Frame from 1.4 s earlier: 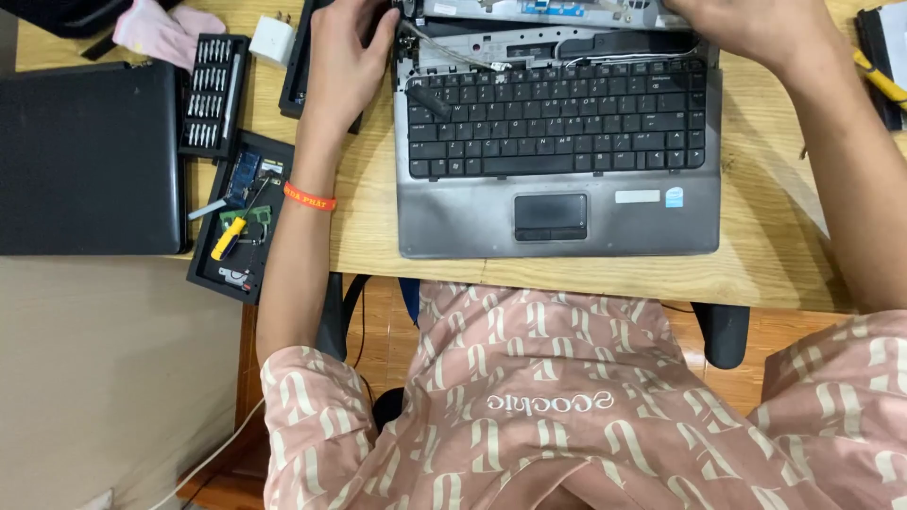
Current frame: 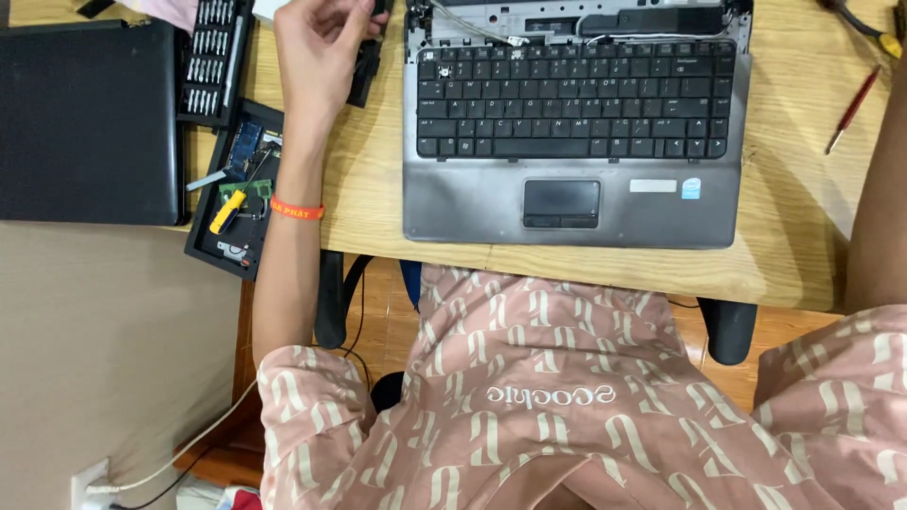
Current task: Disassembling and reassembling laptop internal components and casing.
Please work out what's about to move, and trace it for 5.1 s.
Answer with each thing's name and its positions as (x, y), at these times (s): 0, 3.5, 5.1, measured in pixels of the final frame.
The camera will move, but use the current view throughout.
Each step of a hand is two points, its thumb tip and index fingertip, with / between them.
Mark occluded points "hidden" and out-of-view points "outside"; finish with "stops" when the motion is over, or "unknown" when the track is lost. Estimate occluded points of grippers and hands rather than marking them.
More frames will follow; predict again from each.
gray laptop: (571, 135) (584, 96) (584, 96)
left hand: (370, 0)/outside outside (539, 225)/(533, 108)
right hand: (791, 32)/(814, 24) outside unknown

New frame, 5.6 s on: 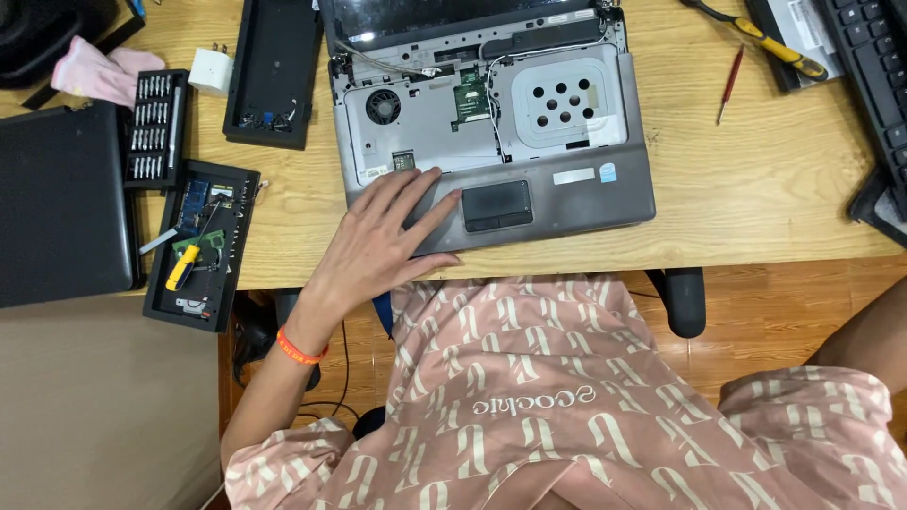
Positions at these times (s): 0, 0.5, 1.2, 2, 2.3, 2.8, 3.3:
left hand: (456, 269)/(457, 196) (457, 259)/(453, 204) (458, 254)/(452, 205) (458, 254)/(454, 206) (423, 178)/(427, 150) (413, 96)/(416, 78) (466, 83)/(461, 68)

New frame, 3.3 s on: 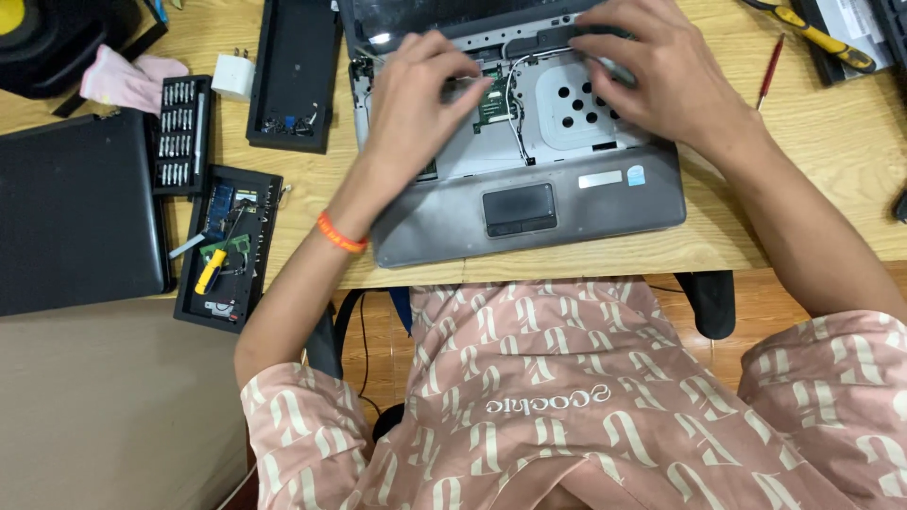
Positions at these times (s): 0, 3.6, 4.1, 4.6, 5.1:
white antenna wire: (517, 62) (517, 62) (517, 62) (556, 55) (562, 68)
left hand: (481, 80)/(476, 64) (504, 66)/(504, 20) (518, 62)/(503, 11) (525, 52)/(514, 15) (537, 77)/(529, 70)

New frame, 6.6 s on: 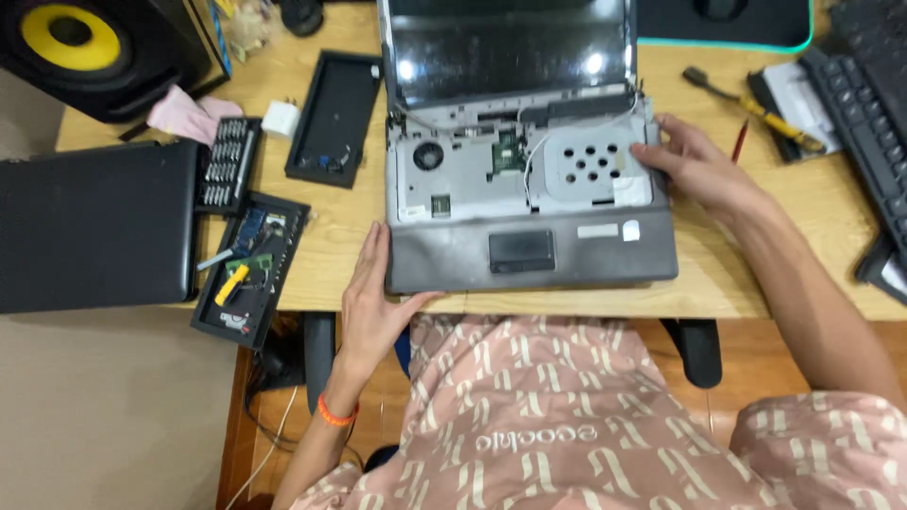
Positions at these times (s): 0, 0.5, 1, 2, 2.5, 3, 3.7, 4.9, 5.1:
black computer mouse: (720, 4) (720, 4) outside outside outside outside outside hidden hidden
left hand: (439, 299)/(381, 229) (439, 296)/(384, 232) (438, 294)/(380, 233) (439, 297)/(382, 238) (439, 299)/(383, 237) (437, 300)/(386, 240) (434, 298)/(384, 241) (447, 241)/(436, 214) (524, 190)/(510, 166)
right hand: (632, 155)/(649, 126) (642, 143)/(637, 139) (681, 49)/outside (679, 11)/outside (686, 4)/outside (684, 5)/outside (686, 4)/outside (623, 169)/(619, 149) (631, 149)/(630, 127)

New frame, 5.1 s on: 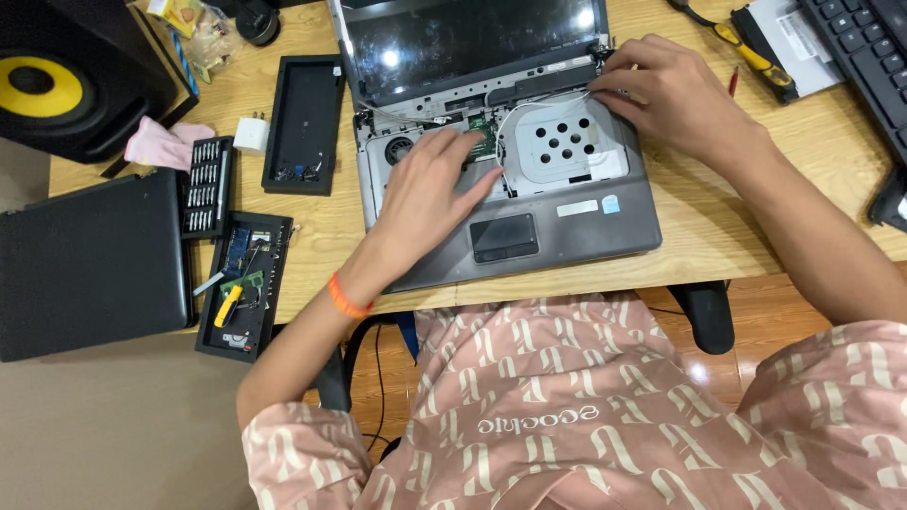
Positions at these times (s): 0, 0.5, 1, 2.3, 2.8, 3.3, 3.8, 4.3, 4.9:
white antenna wire: (513, 109) (525, 103) (520, 103) (507, 93) (499, 96) (499, 118) (509, 120) (504, 114) (499, 106)
black antenna wire: hidden hidden (533, 101) (536, 93) (524, 106) (512, 117) (526, 113) (537, 112) (512, 134)
left hand: (488, 167)/(471, 144) (515, 112)/(515, 106) (508, 112)/(505, 109) (505, 128)/(499, 120) (500, 126)/(497, 105) (493, 117)/(485, 103) (508, 122)/(501, 127) (521, 137)/(517, 135) (506, 119)/(515, 114)
right hand: (599, 100)/(592, 77) (614, 73)/(619, 66) (612, 80)/(615, 69) (598, 72)/(597, 70) (588, 77)/(581, 79) (545, 120)/(525, 103) (543, 112)/(540, 95) (545, 126)/(537, 85) (508, 188)/(504, 175)

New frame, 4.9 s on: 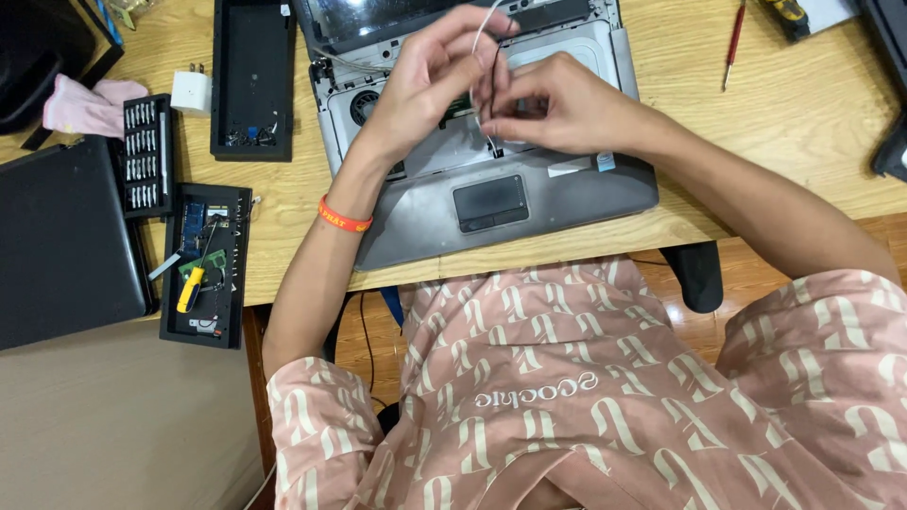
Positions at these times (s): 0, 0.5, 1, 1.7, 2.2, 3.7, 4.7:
gray laptop: (482, 130) (482, 130) (482, 130) (482, 130) (483, 139) (485, 109) (499, 128)
white antenna wire: (479, 34) (469, 42) (465, 51) (495, 76) (512, 72) stops
black antenna wire: (495, 71) (509, 69) (487, 91) (526, 75) (479, 84) hidden hidden
left hand: (488, 53)/(500, 46) (470, 44)/(491, 42) (474, 53)/(486, 71) (494, 110)/(505, 126) (483, 263)/(470, 175) (344, 172)/(364, 145) (444, 256)/(475, 249)
right hand: (492, 138)/(486, 122) (500, 94)/(504, 96) (477, 116)/(491, 139) (525, 110)/(524, 113) (561, 251)/(518, 179) (645, 194)/(672, 169) (582, 161)/(576, 138)

